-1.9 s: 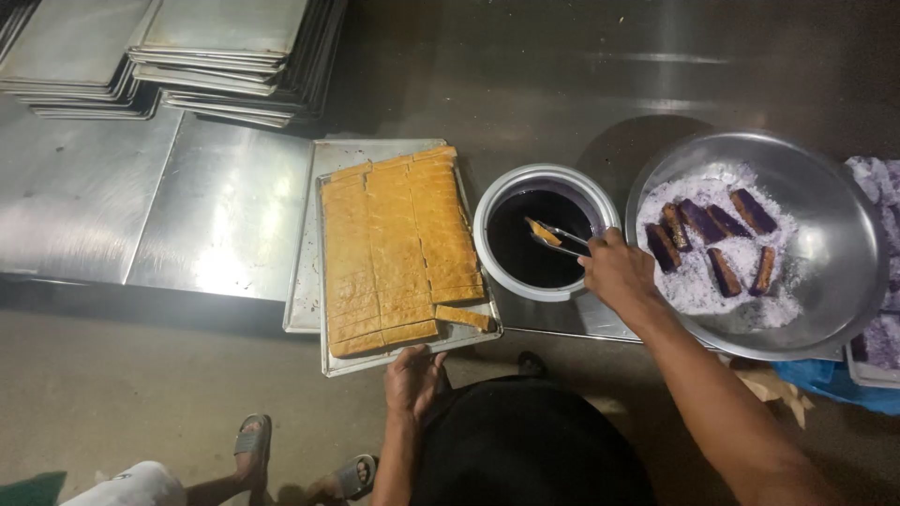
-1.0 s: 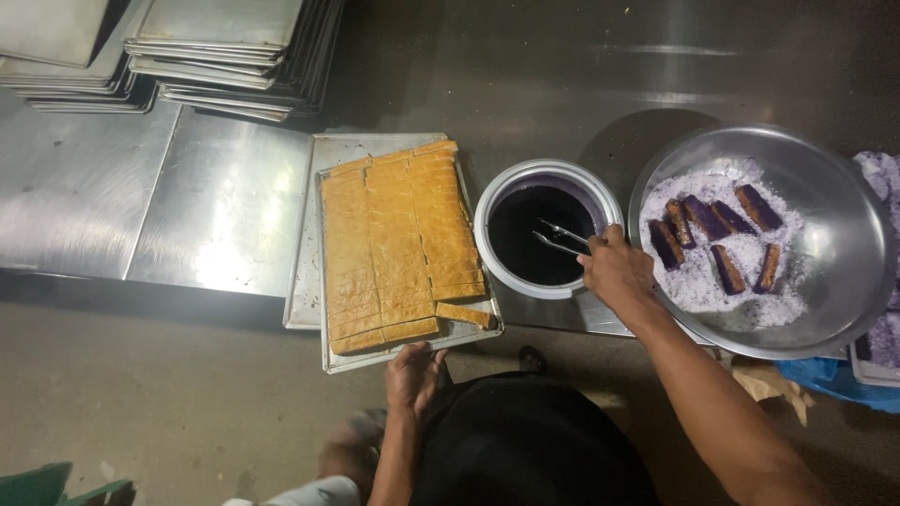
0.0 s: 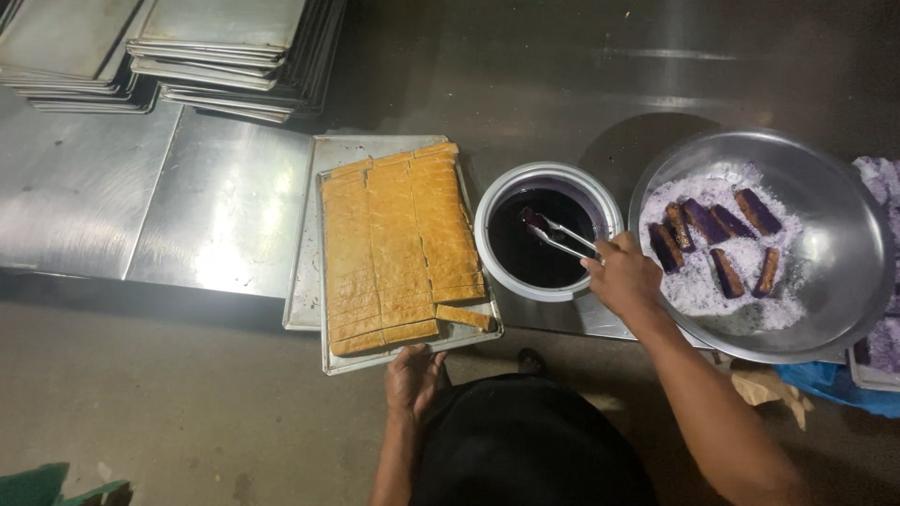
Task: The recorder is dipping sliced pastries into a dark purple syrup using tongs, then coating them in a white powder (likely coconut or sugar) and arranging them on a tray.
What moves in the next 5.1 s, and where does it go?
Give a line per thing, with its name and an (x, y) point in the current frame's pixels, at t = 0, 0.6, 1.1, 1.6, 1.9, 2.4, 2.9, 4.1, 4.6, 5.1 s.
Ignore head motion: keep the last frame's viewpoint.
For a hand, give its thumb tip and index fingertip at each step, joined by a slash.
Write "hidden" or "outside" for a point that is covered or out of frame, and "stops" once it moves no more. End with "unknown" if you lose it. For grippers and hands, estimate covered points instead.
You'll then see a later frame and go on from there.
metal tongs: (570, 240) (590, 239) (593, 239) (589, 243) (605, 251) (750, 308) (549, 315) (537, 280) (575, 241) (570, 242)
pastry slice: (536, 222) (554, 207) (559, 205) (555, 215) (569, 216) (712, 286) stops
pastry slice: (464, 318) (466, 319) (468, 319) (469, 318) (467, 319) (470, 319) (473, 311) (479, 264) (539, 221) (545, 228)
right hand: (585, 262)/(596, 246) (601, 267)/(620, 253) (605, 267)/(624, 249) (603, 274)/(620, 254) (614, 279)/(630, 266) (758, 343)/(787, 337) (583, 334)/(583, 305) (569, 304)/(572, 280) (589, 264)/(600, 249) (581, 264)/(595, 255)

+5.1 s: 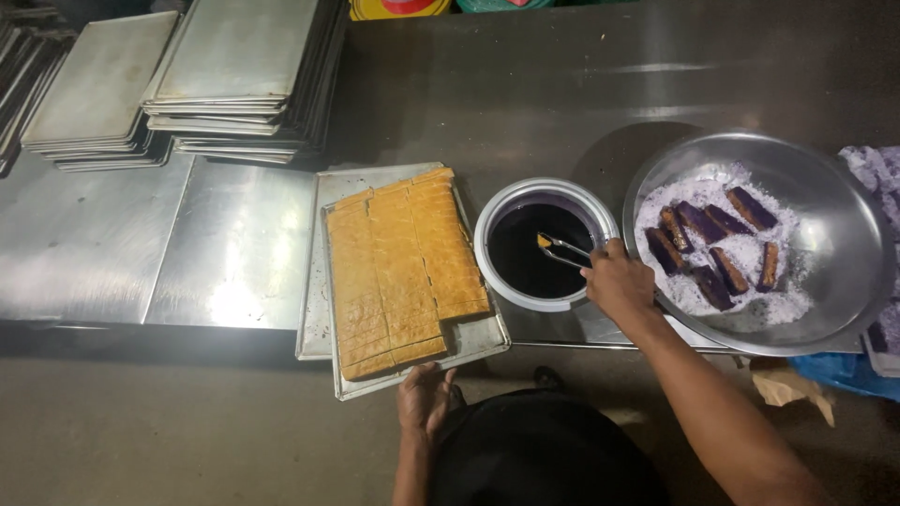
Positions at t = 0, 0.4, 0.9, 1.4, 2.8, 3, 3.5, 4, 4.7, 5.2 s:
metal tongs: (570, 253) (570, 254) (570, 253) (571, 254) (580, 254) (585, 254) (586, 268) (622, 266) (768, 268) (516, 311)
pastry slice: (544, 242) (542, 237) hidden hidden (546, 219) (553, 217) (556, 234) (594, 226) (753, 261) (753, 261)
right hand: (582, 273)/(595, 264) (583, 274)/(598, 269) (583, 274)/(597, 267) (583, 273)/(598, 266) (603, 283)/(599, 279) (605, 285)/(602, 279) (606, 299)/(606, 293) (641, 298)/(638, 295) (775, 299)/(804, 290) (546, 328)/(540, 300)

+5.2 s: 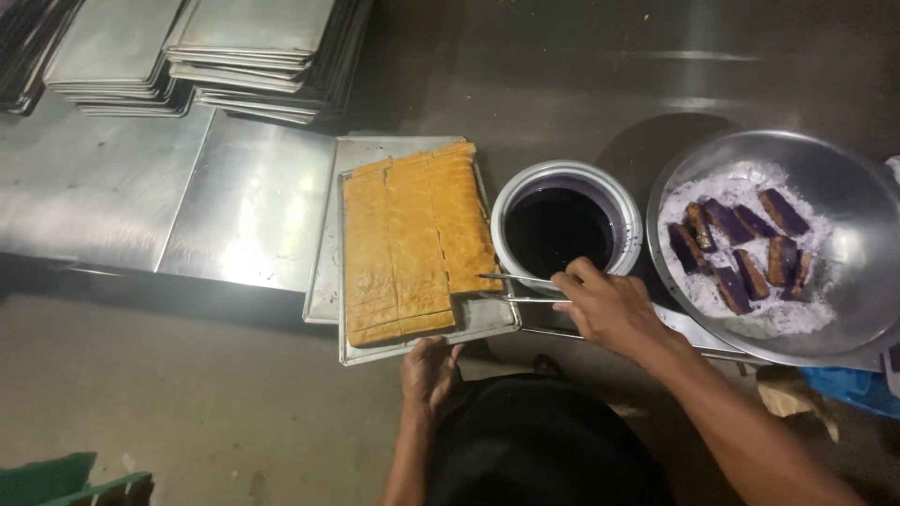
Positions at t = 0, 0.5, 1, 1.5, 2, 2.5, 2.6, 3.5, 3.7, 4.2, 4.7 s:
metal tongs: (532, 288) (520, 284) (511, 282) (595, 227) (591, 242) (588, 241) (588, 241) (589, 240) (589, 239) (601, 240) (601, 241)
pastry slice: (477, 285) (474, 287) (472, 286) (549, 212) (551, 224) (548, 223) (548, 222) (542, 219) (548, 219) (554, 210) (560, 211)
right hand: (561, 308)/(558, 279) (550, 299)/(547, 274) (540, 292)/(540, 271) (615, 246)/(627, 229) (599, 259)/(613, 251) (598, 260)/(613, 255) (598, 260)/(613, 254) (600, 261)/(615, 252) (602, 259)/(615, 249) (615, 261)/(630, 249) (625, 266)/(623, 267)

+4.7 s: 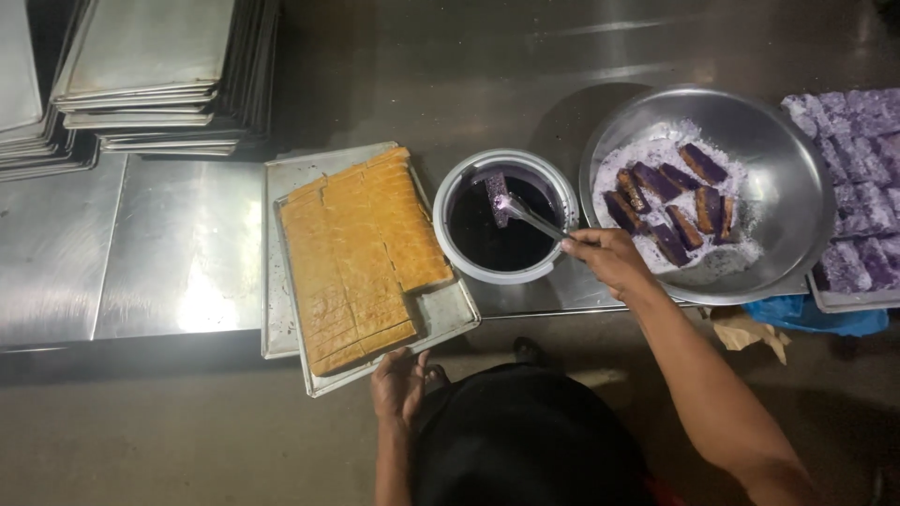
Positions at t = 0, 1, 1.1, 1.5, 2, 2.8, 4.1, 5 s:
metal tongs: (539, 224) (725, 260) (724, 275) (594, 229) (449, 274) (450, 273) (525, 222) (526, 222)
pastry slice: (498, 200) (681, 236) (655, 251) stops
pastry slice: hidden hidden hidden hidden (422, 278) (408, 286) hidden (482, 215)
right hand: (565, 244)/(564, 244) (731, 284)/(748, 270) (732, 294)/(750, 274) (622, 257)/(637, 229) (476, 287)/(477, 261) (474, 279)/(476, 261) (543, 239)/(555, 231) (544, 238)/(558, 229)

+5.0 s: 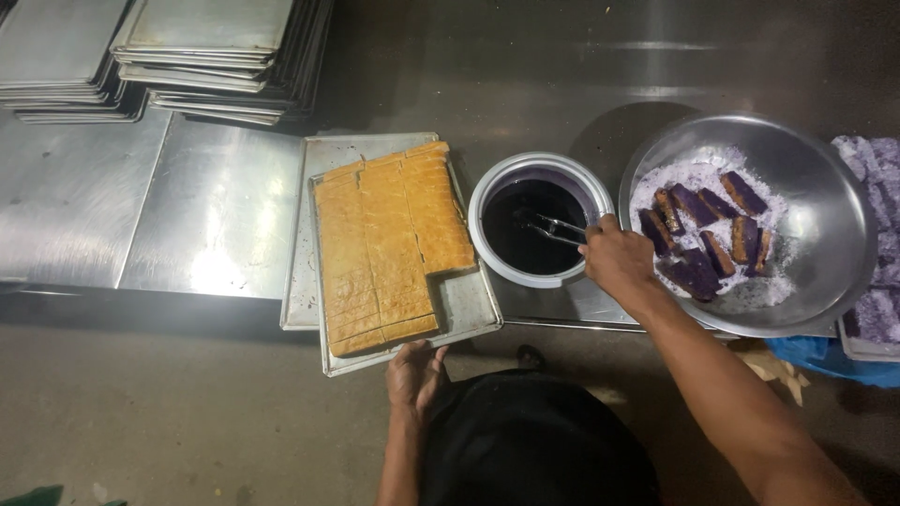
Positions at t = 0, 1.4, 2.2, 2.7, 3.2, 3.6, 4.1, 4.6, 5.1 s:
metal tongs: (564, 232) (587, 233) (748, 198) (710, 153) (501, 259) (491, 254) (480, 256) (479, 252) (477, 260)
pastry slice: (526, 218) (548, 205) (701, 161) (699, 180) stops
right hand: (580, 250)/(595, 243) (600, 257)/(614, 241) (749, 222)/(762, 214) (728, 195)/(746, 171) (527, 276)/(525, 247) (518, 266)/(517, 243) (506, 263)/(508, 242) (500, 260)/(505, 242) (501, 267)/(512, 252)

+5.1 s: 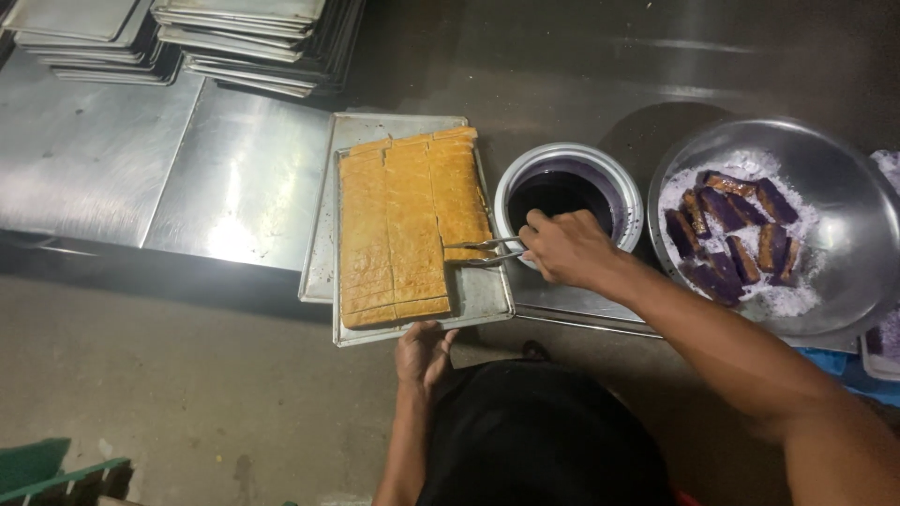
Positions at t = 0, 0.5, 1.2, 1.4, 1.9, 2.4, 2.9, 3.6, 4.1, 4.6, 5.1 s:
metal tongs: (499, 250) (542, 227) (600, 227) (602, 227) (599, 231) (593, 231) (594, 233) (606, 240) (601, 245) (617, 245) (849, 279)
metal baking tray: (420, 236) (418, 237) (421, 241) (422, 242) (418, 243) (394, 233) stops
golden pastry slab: (408, 225) (405, 226) (408, 227) (409, 228) (405, 230) (386, 222) stops
pastry slice: (468, 254) (483, 229) (569, 218) (572, 219) (565, 216) (560, 214) (562, 216) (569, 213) (566, 219) (577, 210) (814, 227)
left hand: (429, 322)/(427, 325) (430, 323)/(431, 318) (425, 326)/(427, 331) (423, 328)/(423, 331) (419, 329)/(426, 331) (379, 323)/(387, 321) (359, 317)/(361, 321) (354, 324)/(359, 320) (357, 331)/(358, 318) (360, 328)/(365, 321) (356, 334)/(363, 328)
right hand: (523, 260)/(536, 246) (572, 243)/(572, 225) (613, 248)/(630, 239) (616, 246)/(627, 239) (614, 250)/(629, 240) (610, 250)/(624, 244) (615, 256)/(625, 244) (620, 265)/(632, 252) (618, 272)/(628, 255) (632, 273)/(635, 266) (848, 304)/(867, 305)

